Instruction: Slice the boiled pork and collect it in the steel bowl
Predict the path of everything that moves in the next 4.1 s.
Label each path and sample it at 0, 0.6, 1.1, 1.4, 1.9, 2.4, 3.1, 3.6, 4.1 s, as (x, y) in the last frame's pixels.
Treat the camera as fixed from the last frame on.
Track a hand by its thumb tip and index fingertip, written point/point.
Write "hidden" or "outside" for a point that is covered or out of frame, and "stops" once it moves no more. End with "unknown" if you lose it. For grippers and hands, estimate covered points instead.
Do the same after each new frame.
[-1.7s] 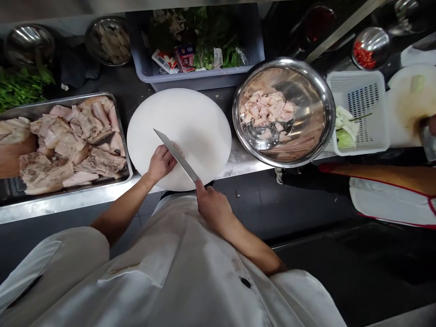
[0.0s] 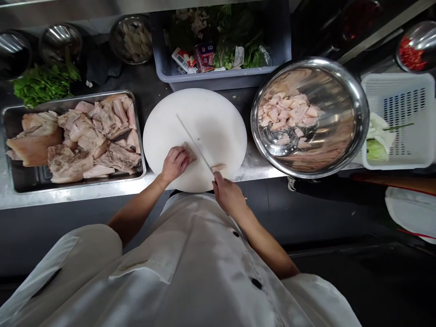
kitchen knife: (198, 148) (194, 161) (181, 141) (190, 152) (185, 140) (184, 149) (186, 152) (180, 140) (189, 140)
right hand: (214, 183)/(213, 177) (210, 193)/(207, 186) (204, 182)/(201, 174) (207, 186)/(205, 179) (203, 174)/(203, 169) (209, 191)/(206, 184) (207, 187)/(204, 178) (202, 179)/(200, 173) (204, 173)/(203, 169)

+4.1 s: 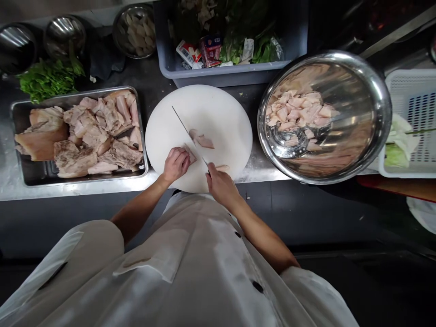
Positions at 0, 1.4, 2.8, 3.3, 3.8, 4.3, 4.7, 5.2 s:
kitchen knife: (191, 139) (200, 168) (196, 167) (191, 157) (185, 144) (181, 148) (180, 146) (195, 166)
right hand: (206, 174)/(205, 169) (214, 198)/(213, 193) (212, 198)/(208, 192) (208, 189)/(206, 185) (205, 180)/(204, 175) (207, 192)/(204, 184) (205, 188)/(202, 180) (210, 196)/(208, 190)

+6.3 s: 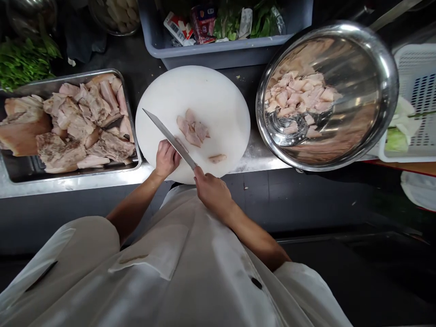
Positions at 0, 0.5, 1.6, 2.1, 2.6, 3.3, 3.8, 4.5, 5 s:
kitchen knife: (173, 141) (187, 159) (180, 135) (186, 160) (182, 151) (194, 164) (185, 160) (188, 162) (180, 150)
right hand: (204, 186)/(200, 178) (206, 189)/(203, 184) (201, 174)/(200, 166) (207, 192)/(204, 186) (204, 186)/(201, 180) (209, 195)/(208, 191) (208, 194)/(205, 189) (207, 191)/(205, 188) (202, 185)/(201, 179)

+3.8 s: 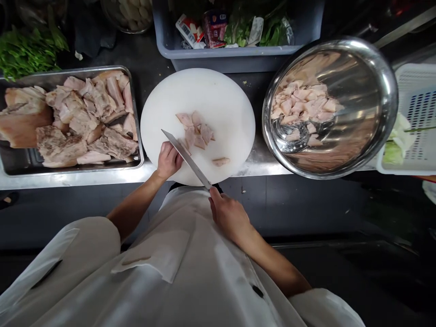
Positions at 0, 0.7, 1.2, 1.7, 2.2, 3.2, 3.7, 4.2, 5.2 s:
kitchen knife: (189, 161) (192, 163) (185, 150) (181, 136) (178, 146) (179, 145) (189, 140) (186, 159) (174, 140)
right hand: (210, 196)/(208, 191) (210, 193)/(207, 190) (204, 186)/(203, 181) (200, 175)/(200, 171) (206, 189)/(202, 183) (201, 185)/(200, 179) (204, 180)/(204, 175) (205, 194)/(204, 188) (197, 178)/(196, 172)

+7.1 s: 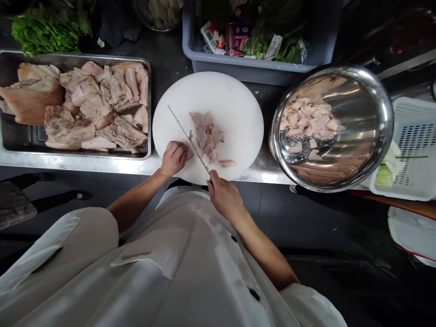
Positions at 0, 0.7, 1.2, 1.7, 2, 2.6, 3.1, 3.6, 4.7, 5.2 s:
kitchen knife: (190, 141) (180, 135) (195, 160) (198, 155) (180, 142) (195, 162) (183, 143) (197, 139) (188, 154) (183, 143)
right hand: (209, 182)/(207, 175) (202, 180)/(201, 173) (210, 195)/(209, 190) (214, 191)/(213, 188) (206, 187)/(203, 181) (211, 195)/(208, 192) (203, 185)/(202, 180) (207, 177)/(206, 172) (207, 192)/(204, 186) (202, 186)/(201, 180)

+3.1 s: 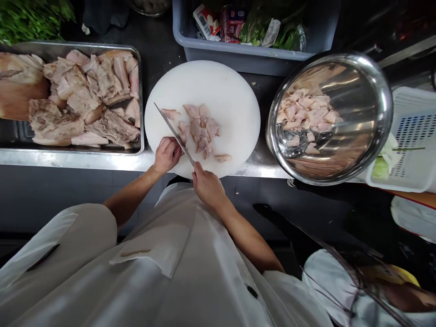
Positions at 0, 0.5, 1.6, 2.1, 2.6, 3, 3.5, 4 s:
kitchen knife: (177, 137) (191, 133) (182, 149) (177, 136) (186, 142) (186, 158) (193, 165) (187, 161)
right hand: (199, 180)/(197, 174) (202, 172)/(202, 167) (202, 187)/(200, 181) (197, 181)/(196, 175) (204, 182)/(203, 176) (204, 192)/(201, 185) (206, 199)/(204, 191) (207, 195)/(205, 191)

